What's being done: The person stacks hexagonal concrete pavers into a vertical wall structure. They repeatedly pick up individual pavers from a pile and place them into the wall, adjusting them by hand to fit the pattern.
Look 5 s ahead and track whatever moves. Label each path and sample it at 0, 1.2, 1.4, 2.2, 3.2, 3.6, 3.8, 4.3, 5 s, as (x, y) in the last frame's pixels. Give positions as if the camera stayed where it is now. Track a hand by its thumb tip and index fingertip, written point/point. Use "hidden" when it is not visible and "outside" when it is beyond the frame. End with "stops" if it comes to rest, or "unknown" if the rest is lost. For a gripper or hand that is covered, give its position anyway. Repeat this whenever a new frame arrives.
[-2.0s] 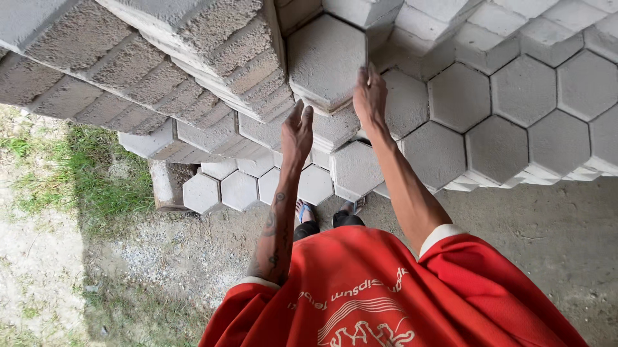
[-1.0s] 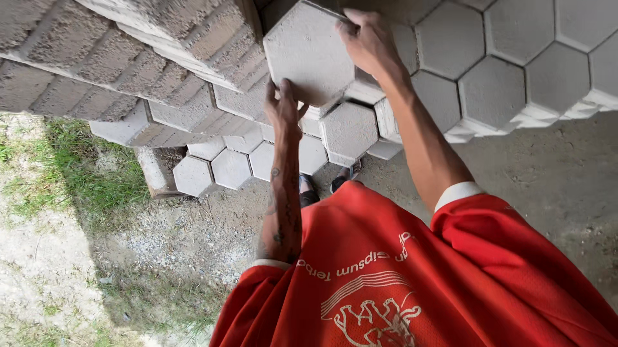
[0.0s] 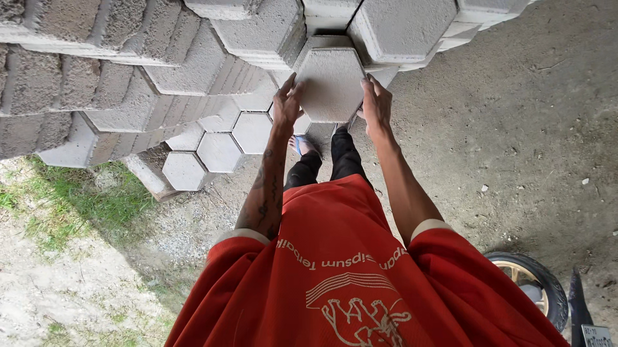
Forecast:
grey hexagonal concrete paver: (330, 84) (326, 56) (325, 57) (328, 65) (322, 67) stops
grey hexagonal concrete paver: hidden outside outside outside outside outside (259, 16) (358, 99) (338, 82)
left hand: (302, 82)/(295, 72) (308, 97)/(312, 75) (313, 98)/(317, 74) (322, 107)/(322, 85) (218, 28)/(196, 24) (220, 28)/(229, 33) (216, 40)/(212, 35) (316, 110)/(312, 89) (338, 126)/(310, 85)
right hand: (363, 77)/(369, 75) (334, 98)/(338, 69) (336, 98)/(336, 67) (345, 109)/(343, 78) outside outside outside (408, 99)/(406, 84) (355, 101)/(382, 73)

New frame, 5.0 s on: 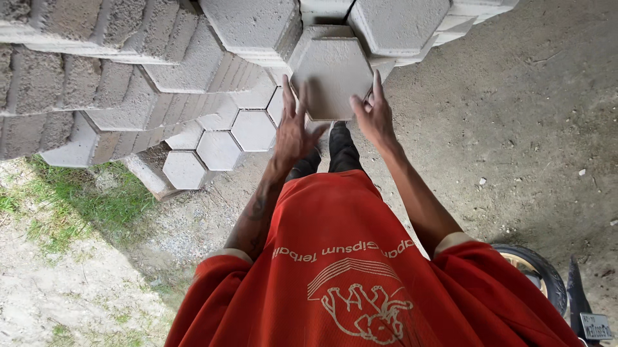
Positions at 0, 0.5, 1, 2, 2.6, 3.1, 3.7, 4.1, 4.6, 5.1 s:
grey hexagonal concrete paver: (332, 79) (322, 52) (323, 46) (332, 65) (322, 70) stops
rough grey hexagonal concrete paver: hidden hidden hidden hidden outside hidden outside hidden outside (64, 153)
left hand: (334, 122)/(305, 82) (311, 96)/(308, 67) (307, 91)/(307, 60) (319, 113)/(319, 81) (65, 114)/outside outside outside outside outside (71, 176)/(18, 147)
right hand: (349, 96)/(376, 69) (332, 92)/(341, 63) (329, 90)/(337, 60) (348, 113)/(350, 81) (214, 76)/(206, 37) outside unknown

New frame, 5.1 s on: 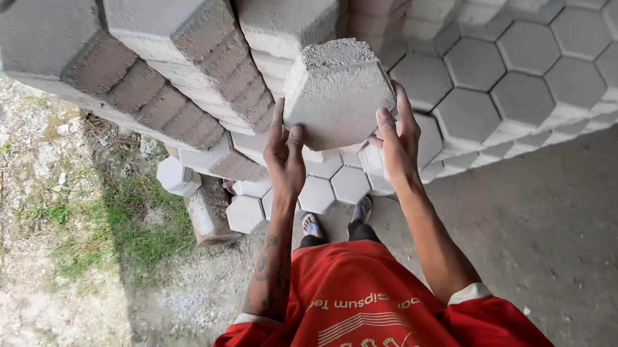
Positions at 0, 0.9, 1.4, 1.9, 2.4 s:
rough grey hexagonal concrete paver: (338, 98) (344, 180) (344, 164) (344, 157) (343, 157)
left hand: (293, 130)/(279, 106) (334, 189)/(324, 177) (332, 169)/(321, 165) (325, 167)/(328, 169) (325, 186)/(322, 188)
right hand: (383, 106)/(395, 81) (356, 187)/(365, 184) (356, 177)/(364, 177) (357, 171)/(355, 172) (348, 178)/(352, 181)

